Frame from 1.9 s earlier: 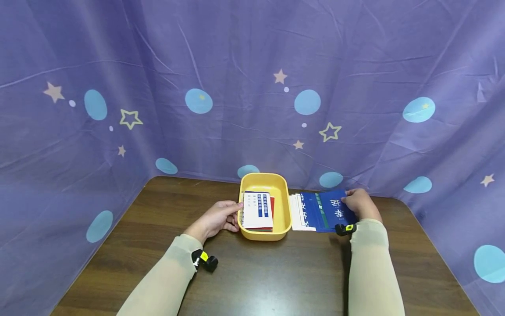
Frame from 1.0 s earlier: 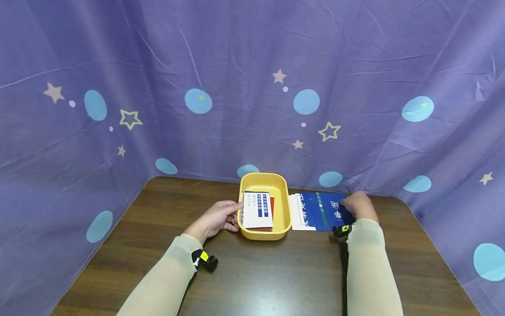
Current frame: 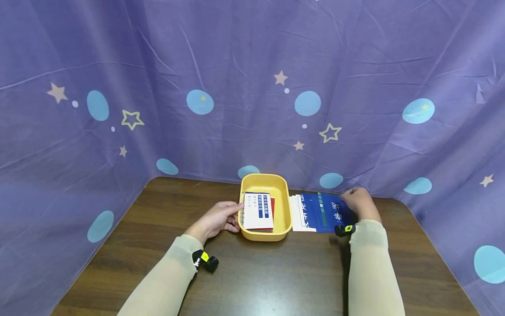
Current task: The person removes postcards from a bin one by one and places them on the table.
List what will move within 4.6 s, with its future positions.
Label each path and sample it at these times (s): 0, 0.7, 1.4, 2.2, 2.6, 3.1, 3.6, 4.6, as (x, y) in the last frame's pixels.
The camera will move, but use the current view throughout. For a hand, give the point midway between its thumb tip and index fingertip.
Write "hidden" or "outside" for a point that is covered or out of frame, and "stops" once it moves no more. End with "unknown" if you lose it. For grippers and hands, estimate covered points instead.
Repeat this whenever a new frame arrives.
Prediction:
white postcard with blue text bars: (259, 211) (259, 211) (259, 211) (259, 211) (257, 211) (260, 209) (268, 201) (311, 190)
right hand: (339, 200) (311, 183) (281, 187) (261, 192) (253, 202) (257, 201) (264, 185) (310, 175)

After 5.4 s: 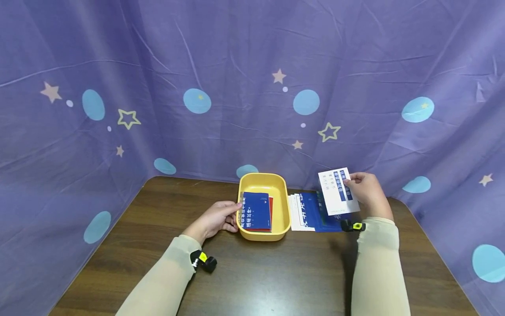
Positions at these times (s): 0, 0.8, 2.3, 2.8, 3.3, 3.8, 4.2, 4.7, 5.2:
white postcard with blue text bars: (339, 191) (341, 207) (333, 209) stops
right hand: (339, 181) (344, 198) (335, 197) (314, 184) (293, 185) (273, 189) (258, 190) (252, 201) (255, 203)

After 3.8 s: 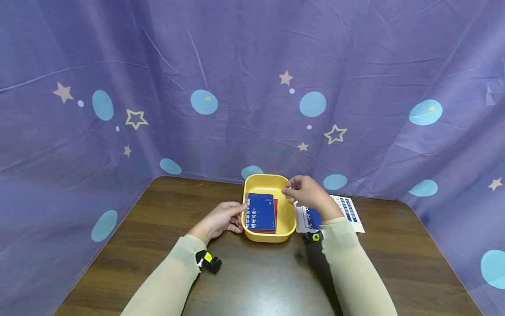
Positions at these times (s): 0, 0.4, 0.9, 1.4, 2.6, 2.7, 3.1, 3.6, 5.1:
blue postcard with small white text: (260, 212) (260, 212) (260, 213) (260, 212) (284, 197) (291, 195) (312, 192) (342, 194) (350, 211)
right hand: (278, 190) (263, 191) (257, 202) (260, 204) (284, 185) (289, 184) (312, 181) (342, 179) (347, 205)

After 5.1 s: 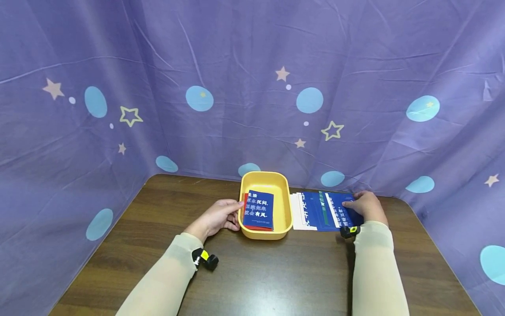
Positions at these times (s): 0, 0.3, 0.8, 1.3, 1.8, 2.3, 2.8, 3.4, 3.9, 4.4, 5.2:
blue postcard with large white characters: (259, 209) (259, 209) (259, 209) (259, 209) (259, 209) (259, 209) (259, 209) (258, 209) (261, 209) (262, 201) (292, 188)
right hand: (344, 202) (343, 203) (338, 193) (311, 181) (288, 181) (268, 182) (258, 195) (255, 202) (254, 202) (259, 190) (287, 179)

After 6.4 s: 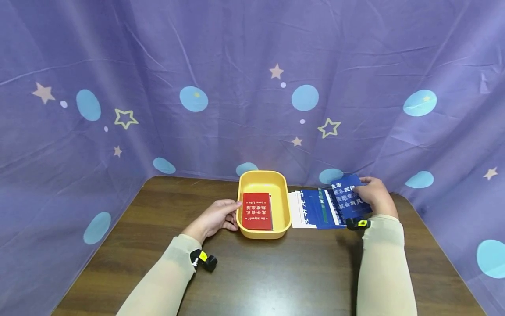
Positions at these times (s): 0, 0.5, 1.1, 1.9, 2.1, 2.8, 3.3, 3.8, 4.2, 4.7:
blue postcard with large white characters: (350, 197) (350, 205) (346, 208) (346, 209) (338, 209) stops
red "Be Myself" postcard: (256, 212) (256, 212) (256, 212) (256, 212) (256, 212) (256, 212) (256, 212) (256, 212) (238, 214) (247, 207)
right hand: (350, 186) (351, 196) (348, 201) (349, 198) (342, 191) (307, 184) (277, 180) (251, 190) (251, 203) (257, 191)

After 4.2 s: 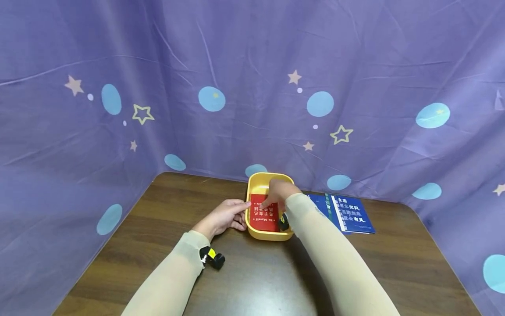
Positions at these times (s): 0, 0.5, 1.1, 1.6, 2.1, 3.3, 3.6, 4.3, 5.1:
red "Be Myself" postcard: (264, 212) (266, 206) (268, 198) (294, 186) (327, 187) (362, 210) stops
right hand: (260, 204) (266, 193) (267, 190) (292, 174) (325, 177) (360, 201) (359, 205) (355, 197) (286, 185)

